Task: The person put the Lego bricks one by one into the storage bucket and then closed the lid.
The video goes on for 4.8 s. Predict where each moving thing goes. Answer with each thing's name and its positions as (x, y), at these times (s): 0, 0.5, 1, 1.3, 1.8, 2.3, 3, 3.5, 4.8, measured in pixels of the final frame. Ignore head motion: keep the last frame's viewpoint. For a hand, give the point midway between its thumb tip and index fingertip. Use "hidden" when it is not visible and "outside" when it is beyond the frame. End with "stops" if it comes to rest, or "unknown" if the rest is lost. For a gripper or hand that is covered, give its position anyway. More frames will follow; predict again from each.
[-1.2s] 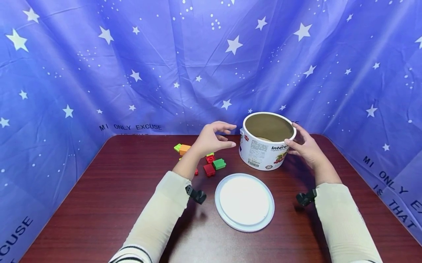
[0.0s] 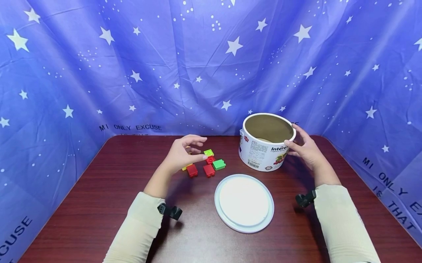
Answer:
yellow toy brick: (185, 167) (185, 167) (185, 167) (185, 167) (185, 167) (187, 161) (184, 159) (187, 156) (203, 148)
left hand: (209, 149) (199, 153) (187, 158) (184, 160) (187, 162) (188, 163) (184, 160) (186, 157) (202, 150)

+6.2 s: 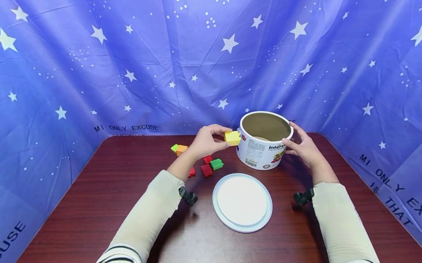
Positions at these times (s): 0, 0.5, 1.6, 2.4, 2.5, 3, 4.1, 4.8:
yellow toy brick: (232, 138) (245, 132) hidden hidden hidden hidden hidden hidden
left hand: (234, 138) (247, 132) (261, 122) (252, 129) (250, 130) (241, 132) (221, 138) (206, 145)

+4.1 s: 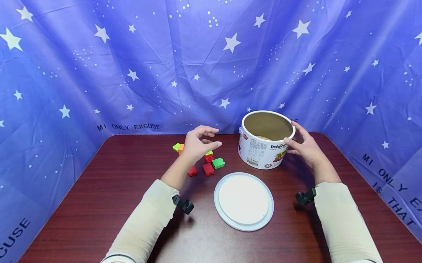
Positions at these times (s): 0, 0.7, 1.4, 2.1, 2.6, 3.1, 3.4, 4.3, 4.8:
red toy brick: (193, 171) (193, 171) (193, 171) (193, 171) (193, 171) (191, 169) (191, 170) (193, 167) (197, 164)
left hand: (222, 137) (208, 144) (198, 154) (194, 166) (196, 170) (195, 172) (195, 172) (197, 169) (201, 165)

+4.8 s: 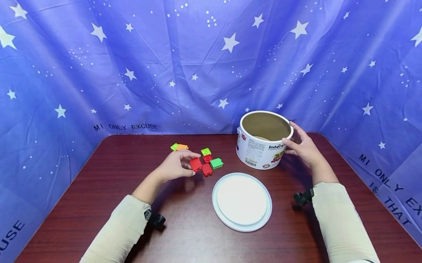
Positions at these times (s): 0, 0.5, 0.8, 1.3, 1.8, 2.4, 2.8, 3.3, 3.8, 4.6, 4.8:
red toy brick: (196, 164) (201, 160) (205, 156) (216, 150) (227, 142) (240, 130) (249, 126) hidden hidden hidden hidden
left hand: (199, 166) (205, 162) (209, 158) (220, 151) (232, 143) (245, 131) (254, 126) (261, 126) (255, 129) (241, 135) (236, 138)

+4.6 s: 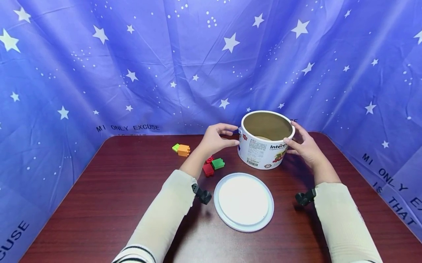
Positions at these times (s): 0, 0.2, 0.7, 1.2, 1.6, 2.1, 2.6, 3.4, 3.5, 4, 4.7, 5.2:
red toy brick: (208, 169) (208, 169) (208, 169) (208, 169) (208, 169) (208, 169) (208, 169) (209, 170) (208, 170) (210, 166) (214, 159) (221, 153)
left hand: (242, 135) (238, 138) (229, 146) (221, 153) (216, 159) (213, 167) (212, 170) (214, 172) (214, 172) (214, 168) (219, 160) (226, 154)

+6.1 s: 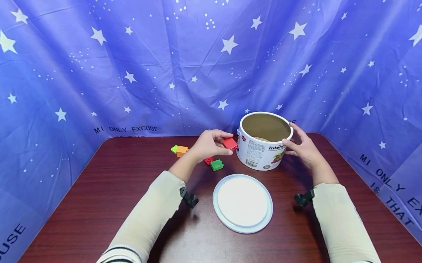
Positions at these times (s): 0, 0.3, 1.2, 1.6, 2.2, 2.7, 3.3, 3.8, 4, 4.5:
red toy brick: (230, 144) (235, 140) (249, 126) (255, 123) hidden hidden hidden hidden hidden hidden
left hand: (235, 144) (240, 141) (254, 126) (261, 125) (262, 125) (255, 129) (240, 134) (232, 144) (230, 146) (218, 148)

